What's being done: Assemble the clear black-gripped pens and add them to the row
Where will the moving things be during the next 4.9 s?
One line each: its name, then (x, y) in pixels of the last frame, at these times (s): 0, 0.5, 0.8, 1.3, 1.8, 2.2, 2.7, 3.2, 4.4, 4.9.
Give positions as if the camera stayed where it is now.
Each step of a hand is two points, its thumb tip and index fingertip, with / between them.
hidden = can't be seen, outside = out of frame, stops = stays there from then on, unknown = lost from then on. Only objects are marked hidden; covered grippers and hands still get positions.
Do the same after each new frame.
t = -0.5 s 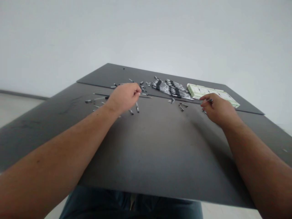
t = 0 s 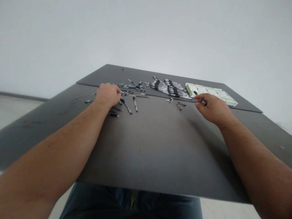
clear pen with black grip: (200, 99) (198, 99) (191, 96) (185, 100) (181, 107) (176, 110) (175, 116) (174, 118) (179, 111) (196, 103)
thin ink refill: hidden hidden (145, 91) (170, 116) (171, 115) (158, 104) (153, 98) (154, 100) hidden hidden
right hand: (197, 103)/(194, 99) (194, 104)/(191, 99) (194, 99)/(190, 99) (182, 108)/(181, 102) (178, 110)/(177, 107) (175, 114)/(173, 113) (174, 119)/(173, 119) (173, 120)/(172, 119) (175, 112)/(175, 112) (191, 99)/(191, 98)

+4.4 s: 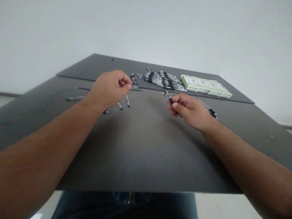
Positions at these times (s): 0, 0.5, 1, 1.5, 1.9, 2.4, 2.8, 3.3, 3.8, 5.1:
clear pen with black grip: (173, 104) (191, 95) (191, 89) (192, 86) (185, 91) (176, 98) (169, 107) (165, 110) (164, 112) (161, 113)
small metal pen tip: hidden hidden hidden (161, 94) (156, 103) (149, 105) (151, 105) (153, 107) (154, 110) (155, 112)
left hand: (130, 86)/(130, 86) (134, 99)/(136, 98) (157, 94)/(159, 93) (159, 95)/(158, 96) (155, 104)/(154, 104) (149, 106)/(148, 105) (149, 106)/(149, 105) (150, 108)/(151, 107) (151, 110)/(151, 109) (153, 112)/(152, 113)
right hand: (170, 105)/(169, 106) (186, 91)/(186, 90) (189, 90)/(188, 88) (190, 89)/(188, 87) (183, 94)/(182, 93) (175, 102)/(174, 101) (170, 109)/(165, 108) (167, 113)/(162, 111) (166, 114)/(161, 113) (164, 115)/(162, 116)

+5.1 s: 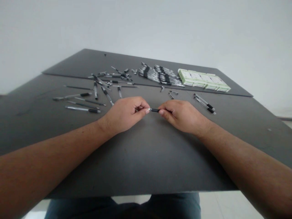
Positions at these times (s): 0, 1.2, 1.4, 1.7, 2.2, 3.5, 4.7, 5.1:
clear pen with black grip: (156, 111) (156, 112) (157, 112) (156, 112) (156, 114) (171, 101) (161, 103) (163, 103)
clear pen cap: (171, 96) (171, 96) (171, 96) (171, 96) (171, 96) hidden (150, 106) (150, 103)
small metal pen tip: (150, 109) (150, 110) (150, 110) (150, 111) (150, 113) (164, 97) (153, 100) hidden
left hand: (148, 110)/(147, 111) (148, 111)/(148, 111) (148, 111)/(148, 111) (148, 111)/(147, 112) (148, 112)/(147, 114) (146, 112)/(147, 109) (148, 106)/(148, 104) (145, 102)/(147, 101)
right hand: (160, 113)/(157, 113) (160, 114)/(159, 115) (159, 115)/(159, 115) (159, 114)/(159, 117) (158, 116)/(160, 121) (172, 104)/(172, 104) (165, 107)/(162, 105) (169, 105)/(166, 106)

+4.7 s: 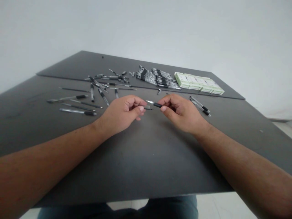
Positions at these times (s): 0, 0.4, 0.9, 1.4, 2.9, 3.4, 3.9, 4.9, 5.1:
clear pen with black grip: (158, 105) (159, 105) (159, 107) (157, 108) (155, 110) (156, 109) (156, 110) (146, 79) (143, 77)
left hand: (145, 108)/(145, 107) (142, 105)/(143, 103) (144, 107)/(144, 104) (147, 110)/(147, 109) (144, 110)/(144, 112) (142, 112)/(143, 113) (143, 115)/(144, 117) (145, 117)/(146, 119) (146, 117)/(147, 119)
right hand: (161, 109)/(159, 107) (165, 108)/(163, 108) (164, 109)/(162, 109) (164, 110)/(160, 110) (161, 112)/(159, 112) (163, 112)/(158, 111) (165, 112)/(158, 110) (150, 83)/(148, 82) (148, 83)/(146, 82)

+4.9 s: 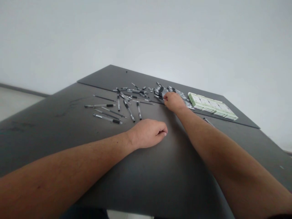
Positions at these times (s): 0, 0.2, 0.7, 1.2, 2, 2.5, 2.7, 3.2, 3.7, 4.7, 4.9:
clear pen with black grip: (139, 110) (139, 110) (139, 111) (143, 103) (155, 101) (173, 130) (172, 136) (187, 126) (183, 126) (181, 128) (181, 129)
thin ink refill: (143, 102) (143, 102) hidden hidden (154, 103) (167, 131) (166, 136) (168, 121) (162, 117) (162, 114) (163, 115)
left hand: (163, 133)/(164, 135) (164, 133)/(164, 135) (172, 136)/(172, 139) (171, 136)/(171, 138) (166, 133)/(166, 135) (163, 131)/(159, 128) (162, 134)/(159, 135) (166, 122)/(164, 125) (162, 117)/(162, 115) (161, 108)/(158, 110) (162, 109)/(159, 111)
right hand: (167, 100)/(164, 99) (165, 100)/(162, 98) (140, 110)/(140, 106) (148, 105)/(145, 105) (157, 104)/(158, 103) (175, 132)/(171, 131) (175, 136)/(171, 136) (181, 127)/(182, 123) (182, 127)/(179, 127) (180, 128)/(176, 130) (180, 128)/(176, 130)

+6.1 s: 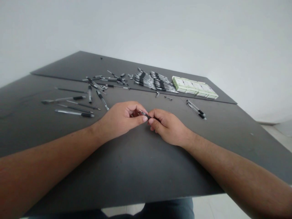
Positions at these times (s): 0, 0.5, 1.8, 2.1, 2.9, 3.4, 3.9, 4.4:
clear pen with black grip: (150, 117) (171, 100) (184, 94) (185, 93) (181, 89) (178, 89) (175, 91) (167, 96)
small metal pen tip: hidden hidden hidden hidden hidden (156, 93) (145, 107) (146, 110)
left hand: (147, 118)/(147, 117) (144, 114)/(143, 113) (143, 120)/(143, 121) (143, 120)/(143, 121) (152, 94)/(153, 95) (155, 93)/(153, 96) (144, 108)/(144, 109) (150, 112)/(145, 110)
right hand: (149, 120)/(148, 124) (166, 97)/(164, 100) (183, 96)/(181, 99) (184, 94)/(181, 96) (181, 90)/(177, 92) (177, 91)/(173, 91) (174, 92)/(170, 93) (168, 97)/(165, 99)

